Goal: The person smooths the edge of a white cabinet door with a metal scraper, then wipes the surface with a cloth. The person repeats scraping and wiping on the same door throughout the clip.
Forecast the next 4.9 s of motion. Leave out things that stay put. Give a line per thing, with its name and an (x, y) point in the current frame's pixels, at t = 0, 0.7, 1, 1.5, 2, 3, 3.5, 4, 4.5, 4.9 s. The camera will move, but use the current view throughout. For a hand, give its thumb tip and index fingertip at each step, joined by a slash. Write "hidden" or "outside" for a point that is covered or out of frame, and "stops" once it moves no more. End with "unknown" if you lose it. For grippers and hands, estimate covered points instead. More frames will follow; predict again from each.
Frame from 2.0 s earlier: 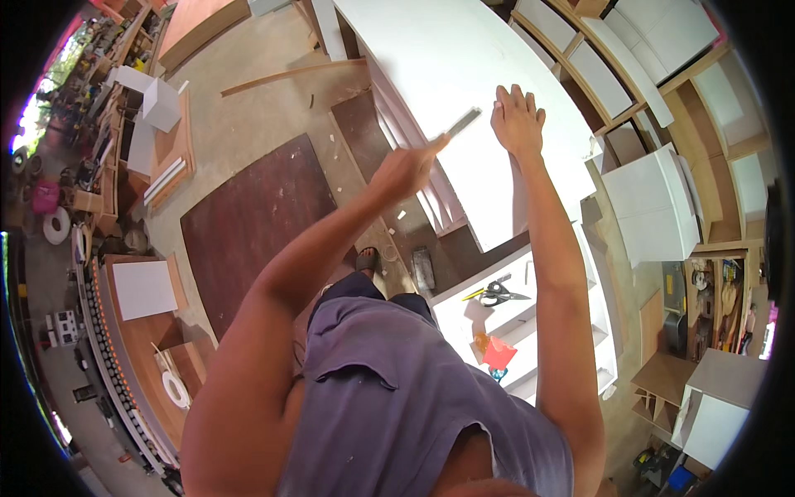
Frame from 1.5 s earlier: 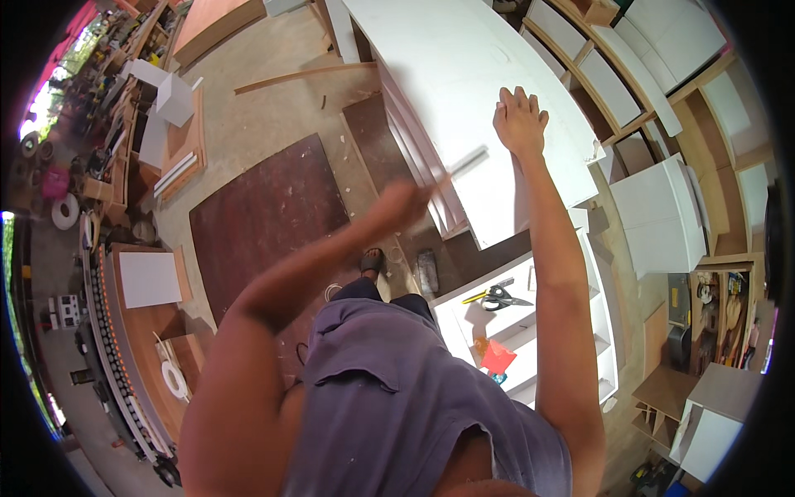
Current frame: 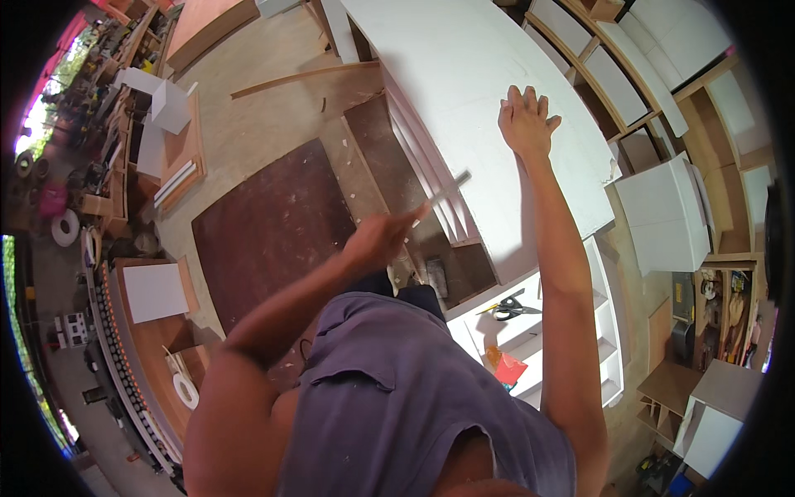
metal file with black and yellow handle: (426, 205) (435, 178) (431, 138) (417, 166) (421, 88) (410, 107) (403, 112) (401, 73) (398, 130) (409, 152)
white cabinet door panel: (484, 112) (481, 105) (476, 103) (474, 98) (466, 102) (470, 106) (461, 97) stops
left hand: (407, 210)/(425, 188) (419, 194)/(434, 167) (410, 167)/(432, 137) (391, 174)/(417, 147) (401, 118)/(422, 87) (385, 137)/(413, 108) (382, 136)/(404, 112) (382, 101)/(401, 79) (378, 139)/(397, 124) (381, 165)/(404, 138)
right hand: (506, 107)/(515, 97) (507, 109)/(515, 97) (503, 107)/(511, 95) (485, 72)/(494, 60) (476, 70)/(484, 59) (482, 63)/(488, 55) (466, 52)/(469, 47) (460, 49)/(463, 39) (467, 52)/(470, 46) (469, 49)/(472, 42)

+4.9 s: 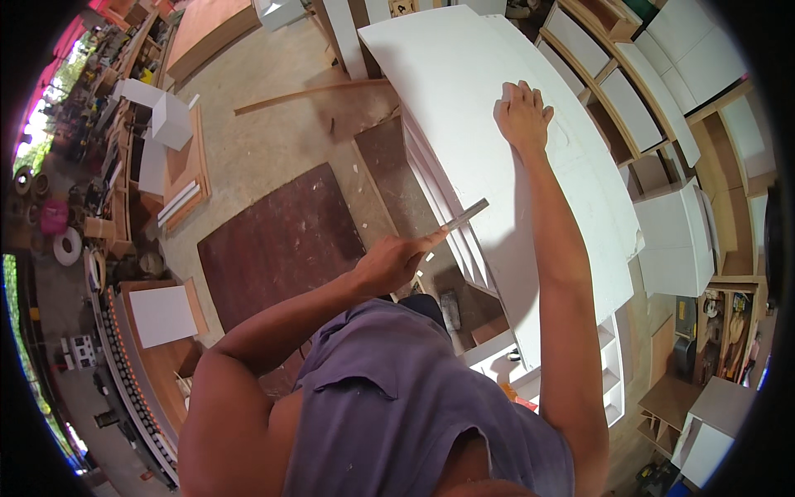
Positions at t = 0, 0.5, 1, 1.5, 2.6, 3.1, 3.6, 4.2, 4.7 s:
metal file with black and yellow handle: (445, 229) (421, 122) (426, 149) (424, 176) (401, 164) (409, 100) (413, 102) (412, 106) (388, 146)
white cabinet door panel: (502, 159) (489, 158) (490, 150) (497, 150) (488, 138) (479, 143) (478, 138) (483, 146) (476, 132)
left hand: (415, 240)/(440, 213) (404, 203)/(428, 172) (399, 172)/(425, 145) (401, 180)/(423, 158) (380, 170)/(406, 145) (394, 119)/(409, 98) (395, 129)/(413, 97) (393, 164)/(416, 142) (368, 151)/(388, 125)
right hand: (508, 100)/(512, 91) (495, 87)/(502, 78) (485, 77)/(489, 67) (487, 72)/(490, 61) (473, 61)/(479, 48) (463, 57)/(470, 47) (465, 57)/(472, 48) (466, 53)/(472, 44) (457, 41)/(467, 30)

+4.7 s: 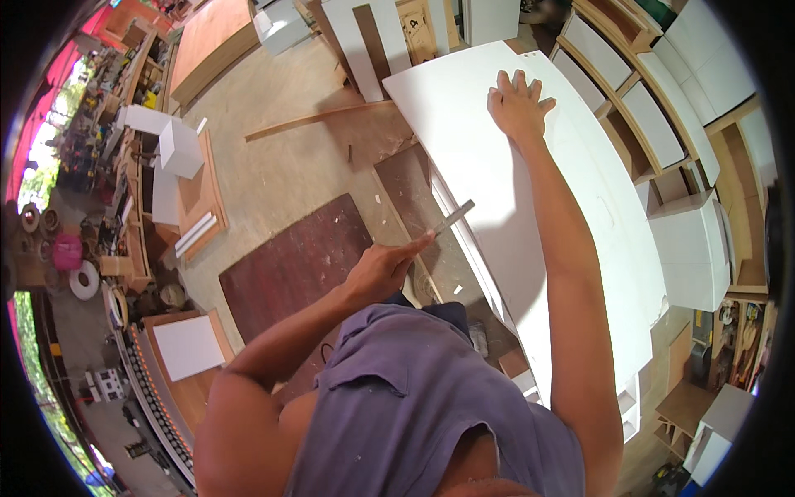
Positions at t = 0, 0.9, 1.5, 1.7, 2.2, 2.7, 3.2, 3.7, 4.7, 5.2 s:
metal file with black and yellow handle: (434, 232) (441, 125) (446, 173) (435, 189) (419, 189) (407, 98) (419, 123) (409, 174) (401, 80) (387, 92)
white cabinet door panel: (519, 199) (520, 195) (519, 195) (523, 192) (517, 185) (513, 182) (516, 174) (507, 179) (499, 165) (500, 162)
left hand: (411, 236)/(433, 210) (422, 168)/(440, 147) (420, 201)/(440, 177) (408, 215)/(430, 190) (395, 192)/(417, 164) (394, 138)/(408, 117) (398, 159)/(425, 129) (380, 181)/(404, 152) (380, 111)/(398, 84) (374, 104)/(393, 82)
right hand: (501, 91)/(510, 75) (495, 92)/(506, 76) (496, 92)/(505, 76) (496, 77)/(504, 63) (484, 78)/(493, 60) (478, 77)/(487, 58) (483, 81)/(494, 63) (460, 63)/(467, 55) stops

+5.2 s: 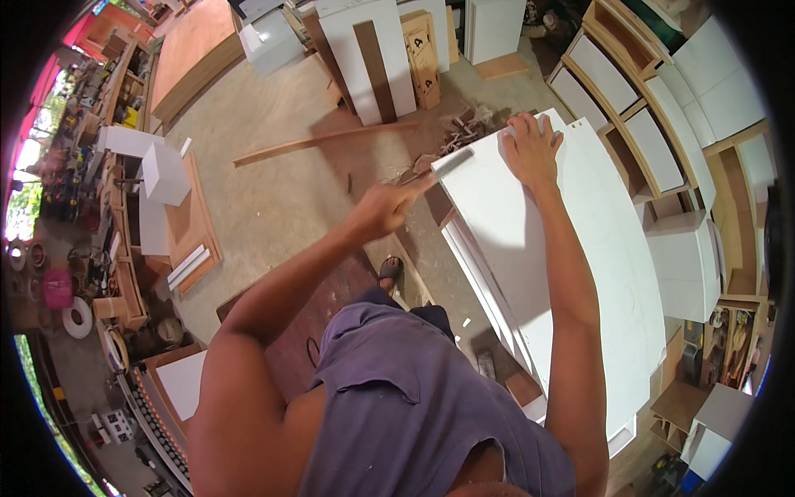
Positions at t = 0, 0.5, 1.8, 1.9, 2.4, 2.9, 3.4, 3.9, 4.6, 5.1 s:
metal file with black and yellow handle: (434, 175) (448, 161) (420, 159) (397, 183) (463, 220) (386, 188) (431, 209) (438, 189) (451, 169) (436, 189)
white cabinet door panel: (542, 251) (541, 248) (541, 256) (545, 258) (543, 256) (547, 235) (503, 225) (490, 196) (486, 198) (482, 195)
left hand: (417, 188)/(441, 164) (420, 184)/(449, 161) (399, 206)/(410, 179) (392, 211)/(399, 179) (434, 241)/(458, 212) (387, 200)/(392, 182) (418, 232)/(429, 206) (426, 211)/(438, 188) (434, 200)/(449, 175) (422, 215)/(437, 189)
right hand: (508, 137)/(514, 122) (509, 137)/(515, 124) (504, 133)/(509, 119) (508, 133)/(513, 120) (505, 133)/(510, 120) (430, 173)/(449, 165) (445, 156)/(464, 138) (440, 162)/(471, 125) (441, 156)/(472, 119) (448, 154)/(475, 123)

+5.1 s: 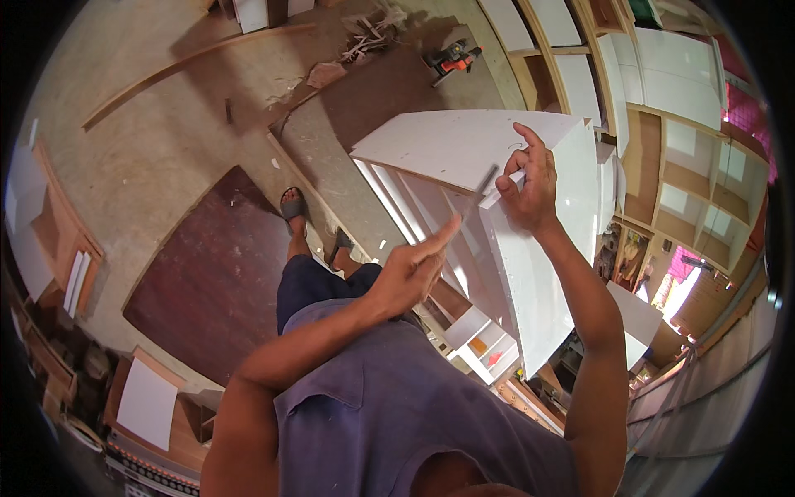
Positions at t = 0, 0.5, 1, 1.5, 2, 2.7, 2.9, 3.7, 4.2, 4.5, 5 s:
metal file with black and yellow handle: (462, 215) (497, 193) (501, 201) (500, 201) (436, 206) (345, 183) (382, 188) (472, 196) (475, 201) (481, 184) (364, 171)
white cabinet door panel: (542, 258) (544, 257) (541, 258) (541, 257) (539, 258) (534, 250) (524, 226) (511, 217) (526, 219) (529, 226) (539, 241)
left hand: (447, 253)/(463, 214) (461, 235)/(481, 200) (465, 237)/(486, 200) (462, 241)/(484, 202) (423, 238)/(440, 205) (342, 214)/(346, 181) (365, 220)/(370, 182) (424, 235)/(457, 192) (450, 216)/(469, 184) (453, 208)/(469, 178) (367, 165)/(375, 140)
right hand: (490, 176)/(518, 125) (503, 171)/(520, 135) (515, 166)/(529, 133) (514, 167)/(531, 133) (506, 168)/(530, 131) (483, 224)/(470, 195) (483, 217)/(471, 198) (535, 145)/(549, 122) (543, 142)/(559, 126) (545, 141)/(562, 126) (467, 203)/(474, 182)

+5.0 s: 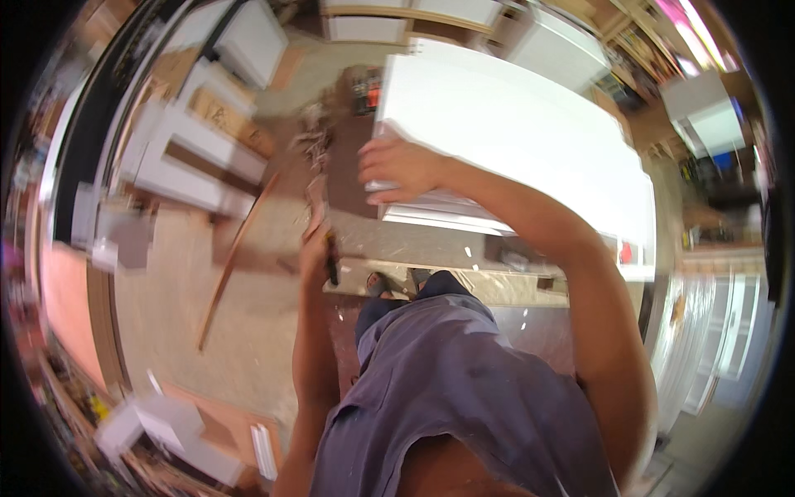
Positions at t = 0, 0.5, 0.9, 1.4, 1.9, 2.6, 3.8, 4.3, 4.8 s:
metal file with black and yellow handle: (329, 230) (353, 305) (431, 279) (590, 252) (600, 239) stops
white cabinet door panel: (509, 137) (538, 153) stops
yellow utility knife: hidden hidden hidden (559, 226) (559, 226) (564, 233) (593, 299) (607, 252) (578, 256)
left hand: (329, 226)/(326, 209) (345, 297)/(348, 307) (425, 281)/(426, 277) (594, 257)/(592, 254) (576, 240)/(569, 237) (575, 242)/(571, 241) (612, 291)/(604, 283) (626, 251)/(627, 239) (604, 233)/(604, 218)
right hand: (372, 190)/(366, 175) (447, 207)/(440, 177) (619, 261)/(625, 258) (515, 384)/(510, 385) (586, 368)/(569, 374) (622, 312)/(611, 316) (621, 227)/(622, 198) (614, 209)/(603, 179) (602, 169)/(595, 147)

